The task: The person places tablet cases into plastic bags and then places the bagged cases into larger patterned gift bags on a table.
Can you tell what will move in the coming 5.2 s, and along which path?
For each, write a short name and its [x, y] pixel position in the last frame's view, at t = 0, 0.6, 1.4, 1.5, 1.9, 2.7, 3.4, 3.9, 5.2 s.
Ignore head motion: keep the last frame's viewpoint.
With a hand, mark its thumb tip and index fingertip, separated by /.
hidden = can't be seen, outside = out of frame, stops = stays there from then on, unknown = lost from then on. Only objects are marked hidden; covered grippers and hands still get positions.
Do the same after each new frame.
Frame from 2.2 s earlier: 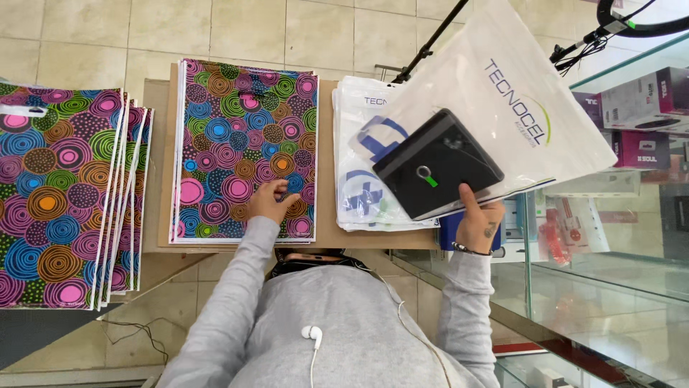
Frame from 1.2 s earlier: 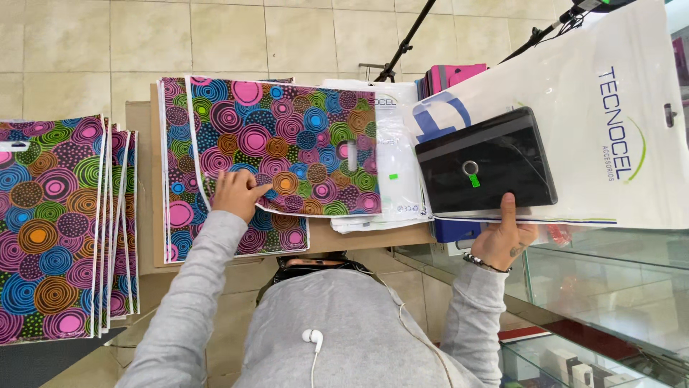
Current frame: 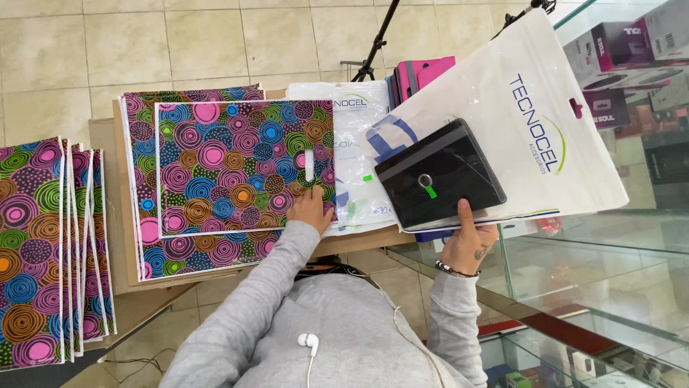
black tablet case in Tecnocel plastic bag: [487, 149] [445, 134] [398, 162] [397, 155] [402, 146] [395, 163] [378, 164] [361, 106] hidden
colorful circle-patterned gift bag: [245, 167] [246, 167] [245, 163] [254, 164] [267, 187] [292, 194] [289, 214] [318, 193] outside
left hand: [332, 210]/[320, 197] [320, 215]/[319, 210] [313, 230]/[308, 202] [318, 232]/[316, 200] [339, 235]/[336, 198] [367, 219]/[360, 190] [320, 151]/[317, 141] [261, 142]/[239, 140] outside
right hand: [460, 203]/[477, 194] [455, 174]/[464, 185] [410, 172]/[416, 173] [407, 174]/[413, 172] [387, 180]/[403, 172] [375, 201]/[381, 192] [359, 240]/[369, 215] [410, 162]/[422, 128] outside

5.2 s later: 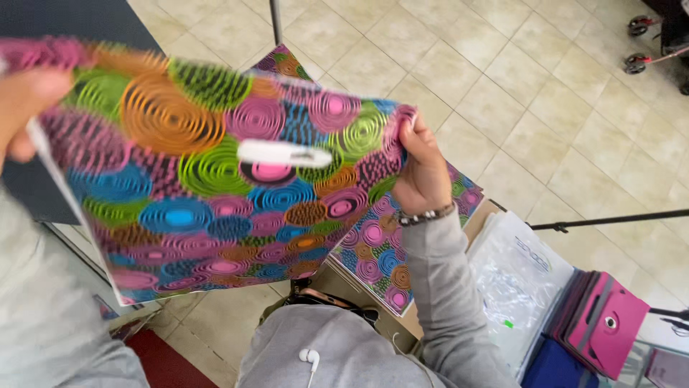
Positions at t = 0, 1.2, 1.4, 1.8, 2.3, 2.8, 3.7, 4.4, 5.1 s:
colorful circle-patterned gift bag: [221, 178] [239, 92] [245, 99] [527, 258] stops
pink tablet case: [609, 322] [609, 322] [609, 322] [609, 322] [609, 322] [608, 320] [560, 373] [606, 362] [621, 369]
left hand: [78, 32]/[62, 32] [291, 200]/[285, 160] [293, 211]/[301, 172] [325, 219]/[348, 185] [476, 358]/[487, 331] [556, 327]/[549, 304] [520, 322]/[526, 318] [460, 344]/[464, 339] [463, 325]/[466, 328]
right hand: [399, 128]/[397, 120] [409, 145]/[409, 137] [445, 227]/[443, 222] [480, 329]/[479, 325] outside outside outside/[569, 375] outside/[587, 383] outside

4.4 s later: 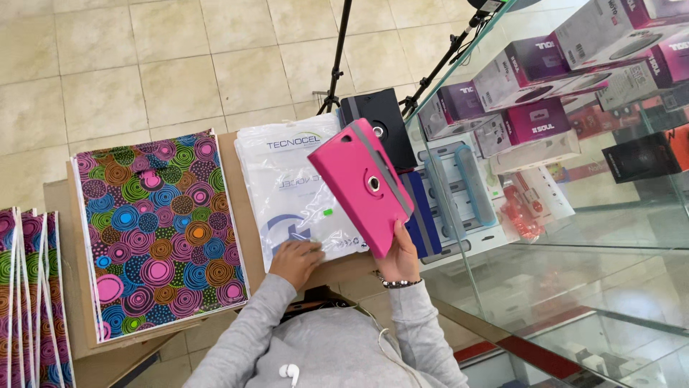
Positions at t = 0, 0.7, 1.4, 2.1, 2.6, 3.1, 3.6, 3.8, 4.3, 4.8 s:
pink tablet case: [366, 185] [374, 181] [371, 181] [347, 193] [315, 207] [313, 219] [309, 226] [304, 237] [282, 223] [224, 222]
clear and white Tecnocel plastic bag: [301, 192] [292, 202] [243, 222] [189, 231] [193, 237] [195, 234] [193, 238] [189, 237] [252, 200] [264, 210]
left hand: [322, 261]/[323, 254] [288, 260]/[293, 259] [300, 225]/[288, 216] [262, 258]/[245, 232] [264, 255]/[251, 240] [266, 252]/[267, 241] [262, 244]/[256, 231] [250, 238]/[244, 230] [290, 245]/[294, 244] [279, 243]/[281, 250]
right hand: [398, 219]/[387, 204] [402, 212]/[401, 194] [393, 216]/[394, 200] [371, 228]/[381, 206] [348, 239]/[355, 213] [346, 250]/[351, 226] [345, 255]/[345, 240] [340, 262]/[340, 246] [320, 244]/[329, 227] [310, 240]/[309, 210]

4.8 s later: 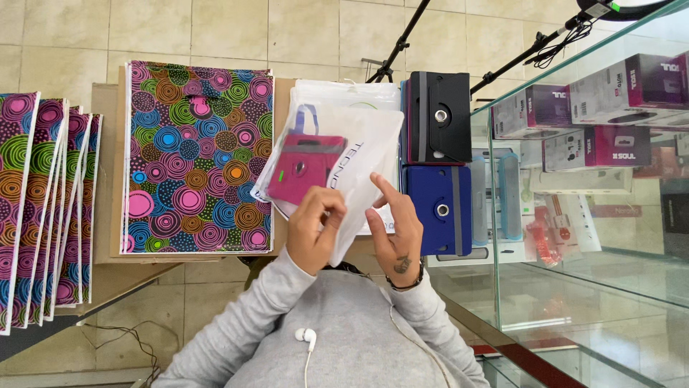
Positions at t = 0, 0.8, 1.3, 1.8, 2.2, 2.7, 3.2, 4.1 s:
pink tablet case: [307, 169] [320, 189] [357, 208] hidden hidden hidden hidden hidden
clear and white Tecnocel plastic bag: [328, 167] [315, 158] [366, 197] [380, 214] [384, 218] [377, 215] [377, 220] [379, 223]
left hand: [342, 205]/[342, 212] [307, 185]/[285, 182] [306, 197]/[305, 191] [332, 215]/[327, 203] [329, 221]/[325, 216] [332, 221]/[331, 219] [329, 223]/[330, 226] [332, 227]/[326, 228]
right hand: [371, 209]/[380, 179] [410, 204]/[403, 195] [451, 188]/[447, 178] [347, 210]/[348, 208] [342, 216]/[343, 213] [344, 212]/[347, 216] [340, 220]/[344, 221] [335, 225]/[340, 225]

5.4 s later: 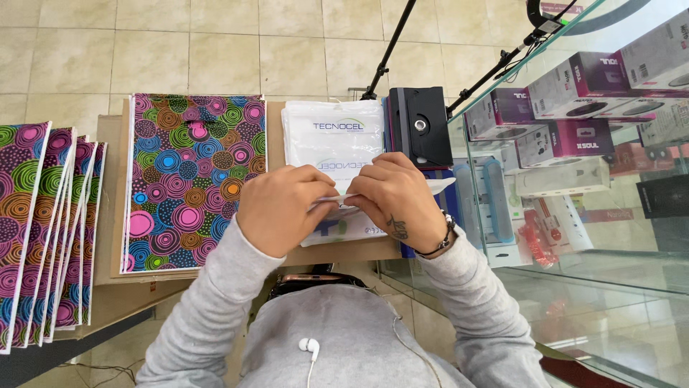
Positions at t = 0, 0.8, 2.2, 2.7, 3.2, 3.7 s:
clear and white Tecnocel plastic bag: [350, 199] [351, 195] [345, 192] [338, 192] [333, 192] [328, 192]
left hand: [331, 202]/[331, 196] [333, 193]/[328, 192] [356, 196]/[357, 185] [361, 192]/[356, 189] [368, 189]/[364, 185] [380, 191]/[374, 188]
right hand: [351, 197]/[353, 195] [369, 190]/[370, 187] [378, 189]/[385, 189] [387, 186]/[388, 175] [388, 188]/[393, 158] [389, 189]/[401, 160]

